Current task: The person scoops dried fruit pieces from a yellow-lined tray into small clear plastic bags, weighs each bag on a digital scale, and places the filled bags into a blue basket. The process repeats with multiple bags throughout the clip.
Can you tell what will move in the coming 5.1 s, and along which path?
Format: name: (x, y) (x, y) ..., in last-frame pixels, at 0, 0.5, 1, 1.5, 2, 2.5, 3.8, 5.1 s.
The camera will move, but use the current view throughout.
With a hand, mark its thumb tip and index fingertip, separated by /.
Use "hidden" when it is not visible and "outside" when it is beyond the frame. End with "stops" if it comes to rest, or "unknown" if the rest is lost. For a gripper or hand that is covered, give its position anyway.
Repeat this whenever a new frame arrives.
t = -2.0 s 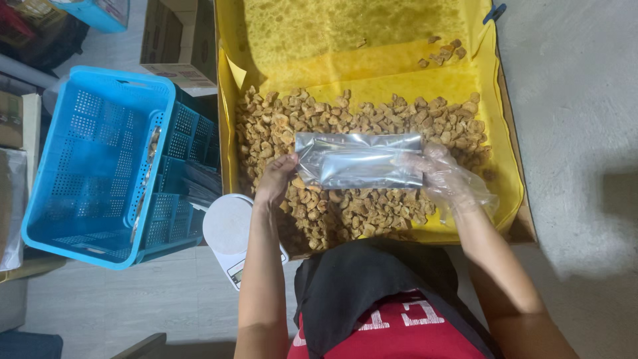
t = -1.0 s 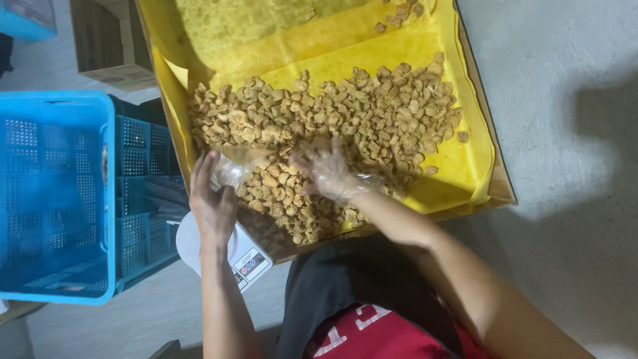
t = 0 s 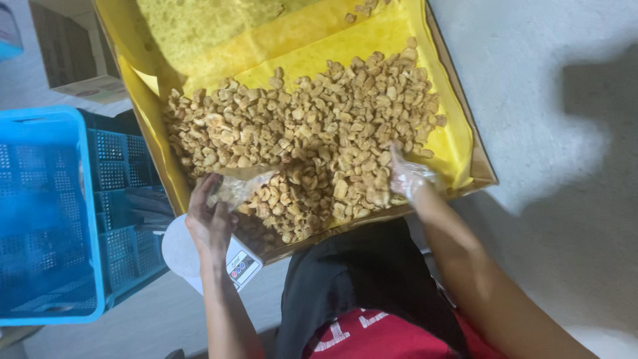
clear plastic zip pouch with silver back: (239, 186) (265, 193) (353, 139) (357, 142) (348, 140) (341, 147) (284, 166) (329, 144)
left hand: (220, 206)/(214, 176) (259, 198)/(255, 170) (355, 166)/(333, 124) (364, 162)/(350, 120) (350, 165)/(329, 127) (322, 160)/(338, 127) (269, 199)/(266, 156) (324, 164)/(310, 119)
right hand: (394, 142)/(382, 167) (390, 146)/(375, 124) (407, 85)/(380, 77) (391, 98)/(394, 80) (396, 95)/(397, 86) outside (321, 72)/(326, 65) (346, 106)/(338, 87)

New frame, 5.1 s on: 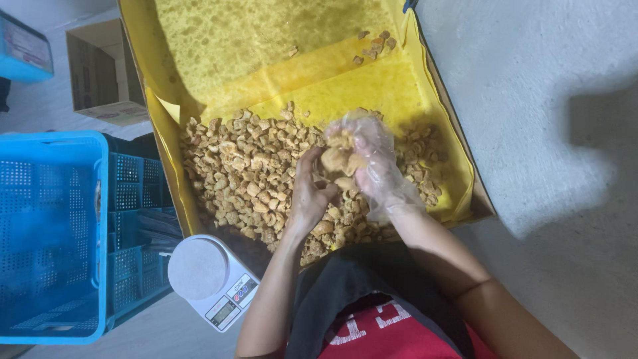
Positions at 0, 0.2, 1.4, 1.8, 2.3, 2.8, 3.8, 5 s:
clear plastic zip pouch with silver back: (337, 170) (336, 169) (304, 174) (320, 180) (325, 175) (300, 179) (324, 173) (147, 292)
left hand: (331, 189)/(319, 146) (331, 189)/(322, 149) (289, 192)/(296, 159) (317, 192)/(315, 158) (309, 187)/(318, 159) (291, 189)/(293, 167) (314, 187)/(318, 157) (129, 314)/(113, 286)
right hand: (356, 137)/(349, 120) (351, 130)/(342, 126) (399, 170)/(395, 168) (401, 132)/(385, 137) (401, 108)/(392, 97) (428, 162)/(428, 152) (343, 164)/(342, 144) (316, 174)/(311, 159)

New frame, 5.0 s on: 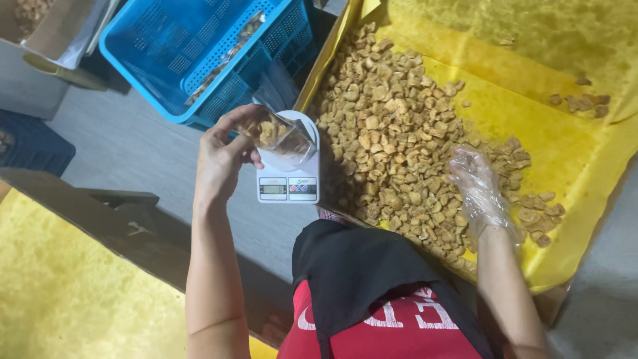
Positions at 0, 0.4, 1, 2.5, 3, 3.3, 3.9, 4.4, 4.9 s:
clear plastic zip pouch with silver back: (281, 136) (267, 136) (282, 136) (426, 9) (428, 14) (430, 28) (429, 27) (408, 25) (456, 35)
left hand: (253, 139)/(257, 107) (207, 120)/(198, 124) (280, 148)/(267, 139) (424, 86)/outside (444, 95)/outside (430, 69)/(401, 26) (438, 107)/outside (404, 105)/(417, 45) (440, 105)/(391, 29)
right hand: (451, 165)/(457, 150) (446, 167)/(448, 150) (435, 172)/(439, 157) (446, 103)/(435, 79) (446, 110)/(439, 84) (457, 122)/(448, 82) (463, 115)/(457, 85) (456, 120)/(445, 89) (476, 118)/(467, 89)

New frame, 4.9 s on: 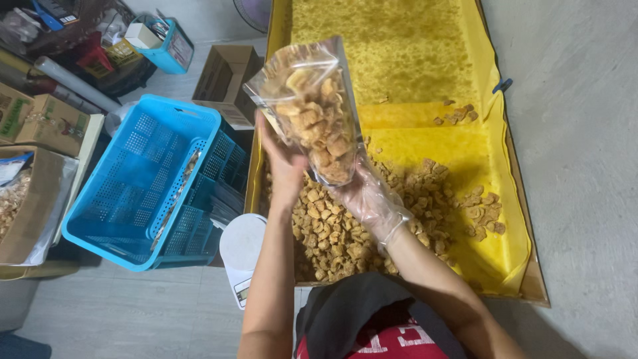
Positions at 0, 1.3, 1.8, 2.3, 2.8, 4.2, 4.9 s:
clear plastic zip pouch with silver back: (312, 112) (312, 179) (306, 186) (303, 185) (300, 191) (323, 224) (326, 230)
left hand: (322, 158)/(271, 122) (297, 188)/(305, 180) (283, 186)/(286, 174) (291, 201)/(294, 177) (298, 200)/(301, 181) (320, 193)/(312, 197) (315, 192)/(315, 187)
right hand: (354, 157)/(343, 140) (382, 189)/(379, 189) (376, 187)/(375, 185) (359, 187)/(355, 189) (311, 189)/(297, 181) (332, 193)/(328, 178) (332, 185)/(326, 180)

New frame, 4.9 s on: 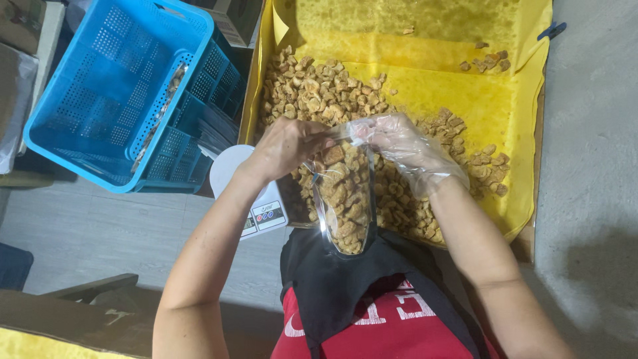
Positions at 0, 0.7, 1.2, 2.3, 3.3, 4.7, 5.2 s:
clear plastic zip pouch with silver back: (344, 189) (337, 199) (313, 214) (211, 88) (188, 70) stops
clear plastic zip pouch with silver back: hidden hidden hidden (268, 172) (268, 172) (242, 148) (249, 105)
left hand: (330, 141)/(330, 135) (293, 160)/(291, 163) (279, 175)/(288, 171) (210, 75)/(208, 64) (226, 104)/(220, 86) (224, 160)/(226, 164) (273, 136)/(276, 133)
right hand: (353, 136)/(346, 130) (341, 137)/(337, 136) (318, 140)/(306, 148) (253, 102)/(269, 118) (251, 119)/(257, 104) (291, 162)/(300, 148) (344, 154)/(343, 146)

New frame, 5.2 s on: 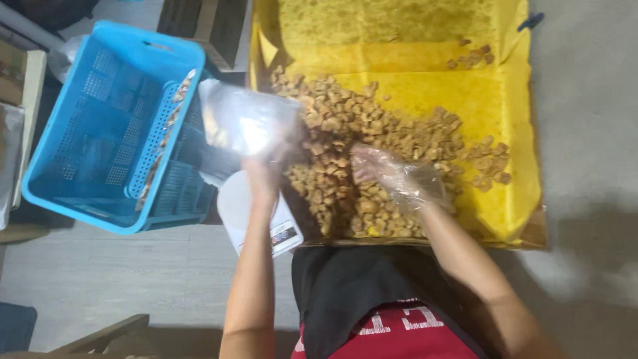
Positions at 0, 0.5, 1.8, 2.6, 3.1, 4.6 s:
clear plastic zip pouch with silver back: (249, 120) (359, 143) (353, 135) (356, 128) (359, 128) (352, 130)
left hand: (281, 146)/(283, 143) (384, 162)/(379, 163) (370, 152)/(364, 150) (373, 152)/(372, 147) (374, 153)/(371, 146) (372, 152)/(363, 145)
right hand: (355, 155)/(351, 147) (387, 150)/(381, 156) (378, 145)/(372, 145) (394, 135)/(374, 139) (387, 143)/(374, 140) (374, 156)/(366, 145)

